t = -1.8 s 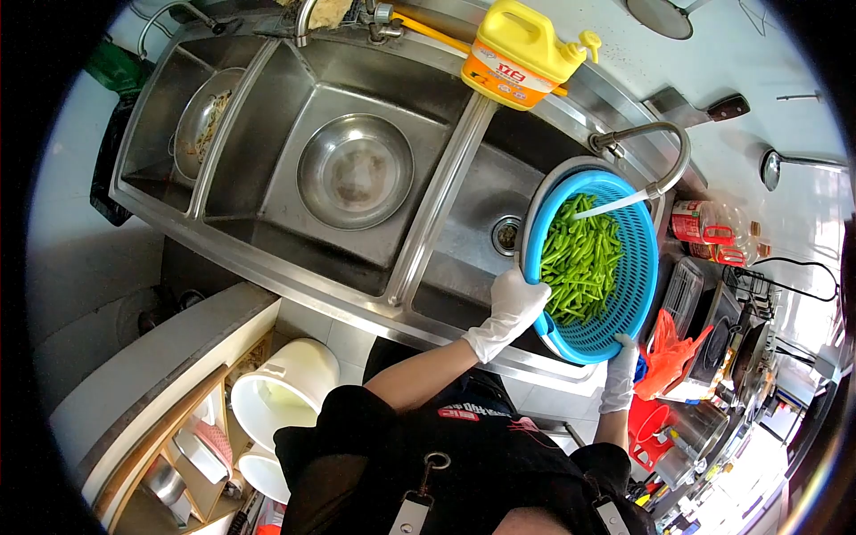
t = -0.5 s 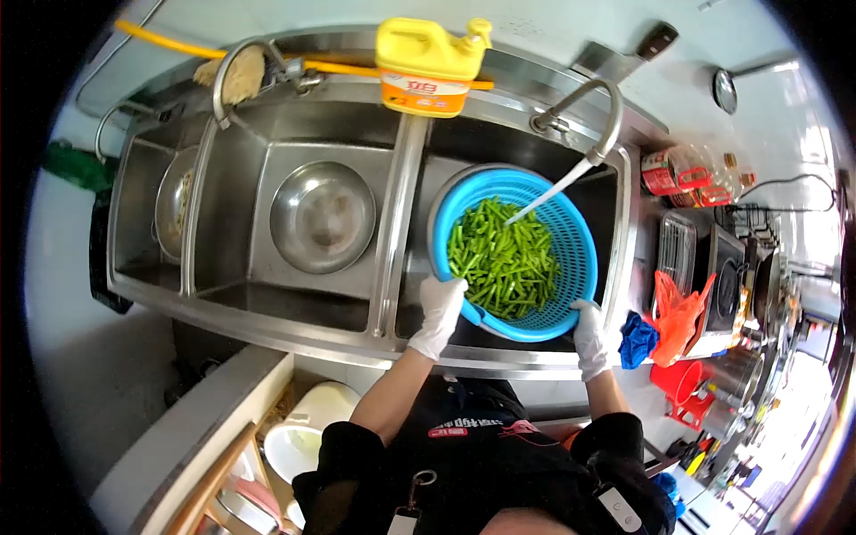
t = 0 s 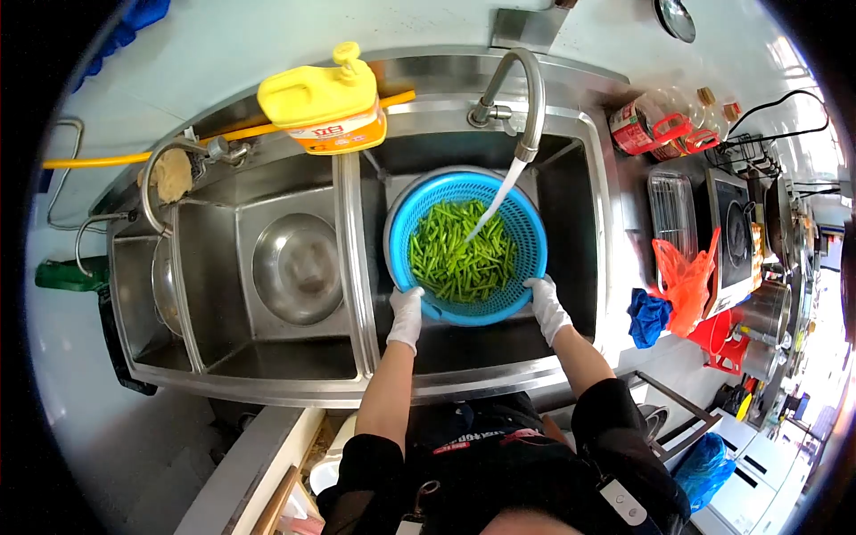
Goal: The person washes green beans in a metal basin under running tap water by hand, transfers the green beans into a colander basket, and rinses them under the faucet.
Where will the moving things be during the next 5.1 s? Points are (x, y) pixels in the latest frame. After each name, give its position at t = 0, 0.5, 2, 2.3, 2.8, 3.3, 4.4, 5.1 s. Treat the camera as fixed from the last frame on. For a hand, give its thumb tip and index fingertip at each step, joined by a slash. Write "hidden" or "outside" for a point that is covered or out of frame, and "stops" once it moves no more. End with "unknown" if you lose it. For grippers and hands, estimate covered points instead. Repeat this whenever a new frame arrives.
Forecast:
left hand: (421, 290)/(413, 283) (435, 263)/(407, 247) (450, 250)/(422, 248) (461, 242)/(450, 233) (452, 221)/(433, 203) (457, 252)/(447, 238) (462, 240)/(449, 228) (456, 246)/(437, 249)
right hand: (525, 281)/(527, 272) (521, 262)/(530, 250) (488, 236)/(503, 231) (473, 224)/(477, 224) (481, 213)/(484, 209) (468, 252)/(474, 232) (467, 230)/(468, 231) (476, 230)/(478, 233)

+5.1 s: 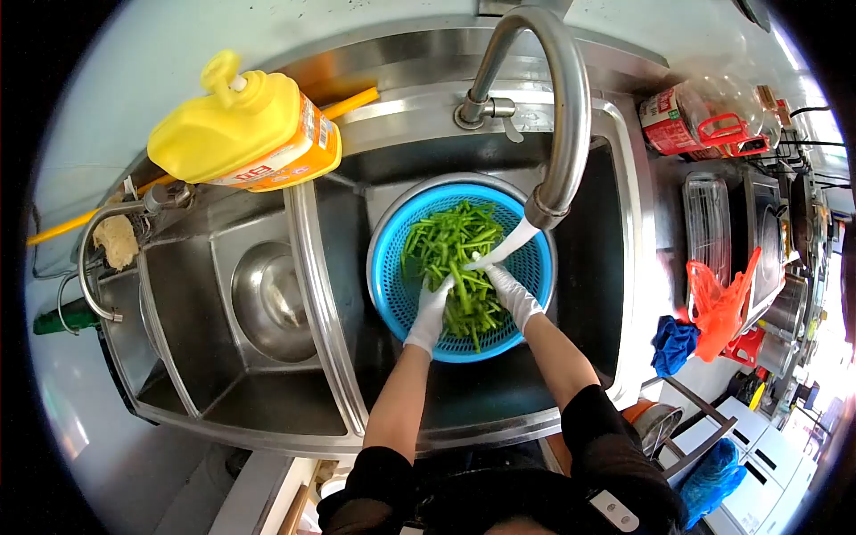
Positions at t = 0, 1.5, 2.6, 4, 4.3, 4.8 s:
left hand: (452, 275)/(431, 273) (449, 266)/(434, 257) (443, 274)/(441, 247) (452, 255)/(453, 245) (447, 254)/(444, 255) (428, 283)/(432, 281)
right hand: (475, 254)/(478, 252) (470, 253)/(473, 250) (457, 268)/(458, 242) (480, 245)/(481, 243) (492, 250)/(493, 245) (493, 275)/(490, 274)

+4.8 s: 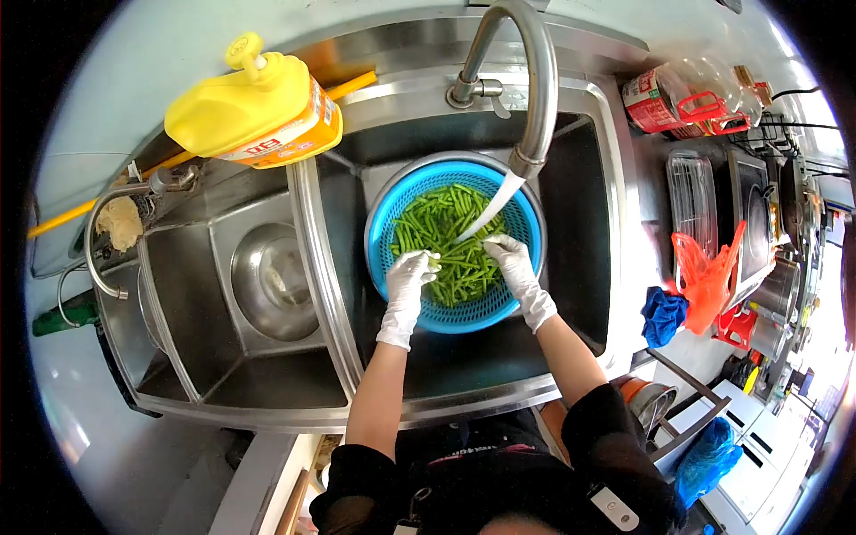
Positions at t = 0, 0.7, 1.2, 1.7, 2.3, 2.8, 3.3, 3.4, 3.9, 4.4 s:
small bunch of bean scraps: (432, 262) (443, 294) (434, 306) (459, 318) (151, 413) hidden hidden hidden hidden hidden
left hand: (424, 253)/(427, 252) (438, 281)/(442, 276) (431, 297)/(434, 290) (459, 308)/(461, 299) (154, 416)/(152, 408) (136, 383)/(135, 376) (431, 303)/(407, 271) (444, 270)/(405, 249) (442, 249)/(427, 228) (438, 219)/(418, 209)
right hand: (485, 245)/(483, 245) (479, 272)/(474, 268) (492, 268)/(484, 267) (457, 298)/(444, 293) (466, 292)/(456, 292) (482, 293)/(475, 295) (495, 252)/(514, 236) (492, 240)/(515, 226) (465, 232)/(464, 222) (463, 226)/(475, 202)

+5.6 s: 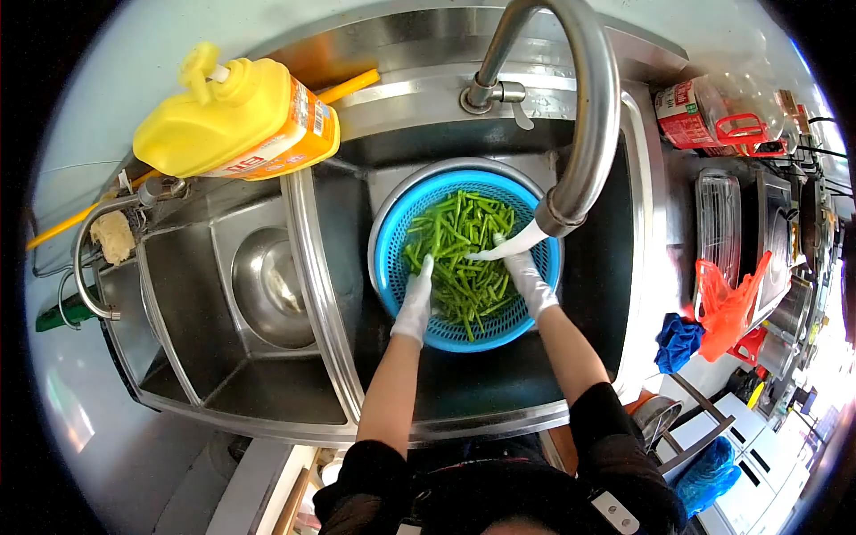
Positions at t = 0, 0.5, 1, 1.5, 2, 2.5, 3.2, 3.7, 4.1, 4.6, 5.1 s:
left hand: (436, 258)/(421, 269) (439, 280)/(412, 260) (449, 286)/(435, 256) (443, 296)/(443, 261) (451, 256)/(442, 235) (449, 250)/(443, 242) (443, 277)/(442, 268) (445, 276)/(442, 269) (465, 264)/(460, 260) (441, 277)/(442, 273) (445, 290)/(447, 285)
right hand: (491, 239)/(507, 233) (517, 234)/(511, 243) (500, 268)/(500, 244) (486, 283)/(490, 256) (478, 266)/(480, 236) (477, 247)/(482, 241) (468, 286)/(465, 269) (484, 300)/(487, 296) (482, 314)/(486, 310) (483, 318)/(486, 312) (453, 298)/(453, 287)

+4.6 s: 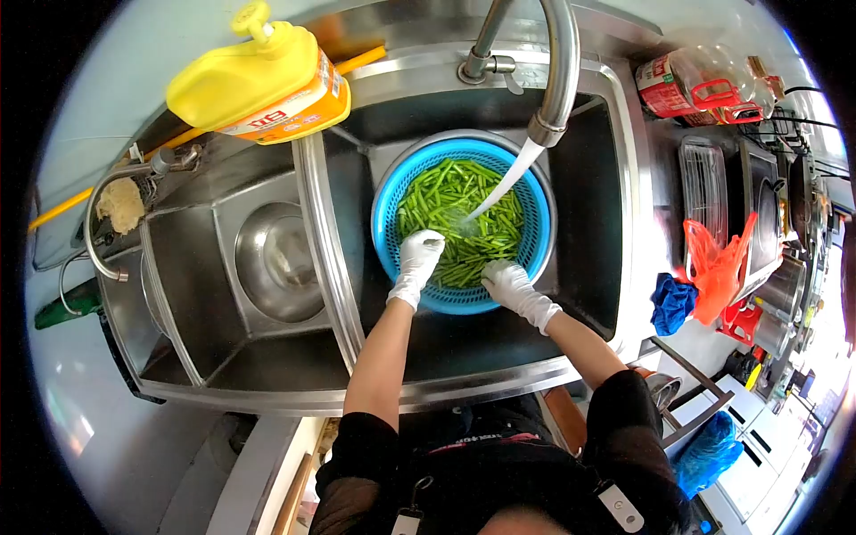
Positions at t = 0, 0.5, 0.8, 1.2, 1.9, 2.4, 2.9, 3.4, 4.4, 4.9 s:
faucet lever handle: (512, 83) (512, 83) (512, 83) (512, 83) (512, 83) (512, 83) (512, 83) (512, 79) (512, 57) (513, 49)
small green bean scrap: hidden (451, 253) (445, 259) (437, 265) (118, 329) hidden hidden hidden hidden hidden
left hand: (441, 242)/(442, 238) (445, 252)/(447, 248) (441, 251)/(444, 251) (435, 251)/(439, 252) (146, 356)/(129, 352) (240, 305)/(236, 289) (451, 232)/(457, 242) (402, 208)/(398, 213) (410, 246)/(411, 240) (440, 218)/(405, 184)
right hand: (483, 280)/(486, 275) (453, 261)/(453, 251) (464, 261)/(460, 252) (465, 259)/(460, 250) (493, 255)/(496, 252) (468, 185)/(461, 196) (518, 104)/(531, 75) (517, 96)/(514, 60) (512, 56)/(512, 55) (474, 186)/(484, 164)

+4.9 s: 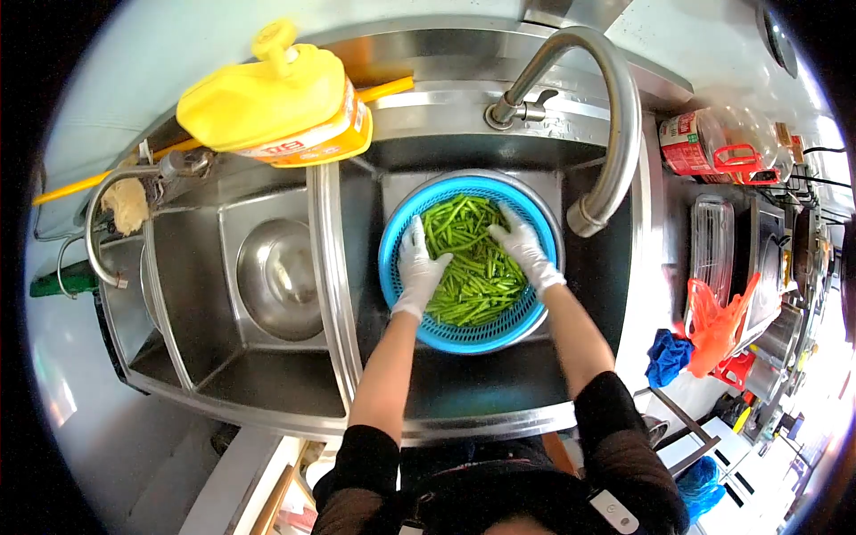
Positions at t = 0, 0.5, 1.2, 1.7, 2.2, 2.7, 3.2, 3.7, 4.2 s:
left hand: (449, 259)/(417, 220) (445, 277)/(447, 255) (451, 259)/(431, 235) (467, 258)/(442, 242) (454, 276)/(410, 256) (439, 272)/(413, 267) (448, 288)/(439, 268) (456, 284)/(446, 264) (414, 304)/(383, 293)
right hand: (486, 230)/(498, 207) (490, 276)/(491, 252) (486, 258)/(503, 237) (479, 255)/(489, 238) (495, 263)/(516, 251) (511, 257)/(515, 256) (509, 256)/(509, 253) (494, 276)/(498, 258) (544, 268)/(558, 260)

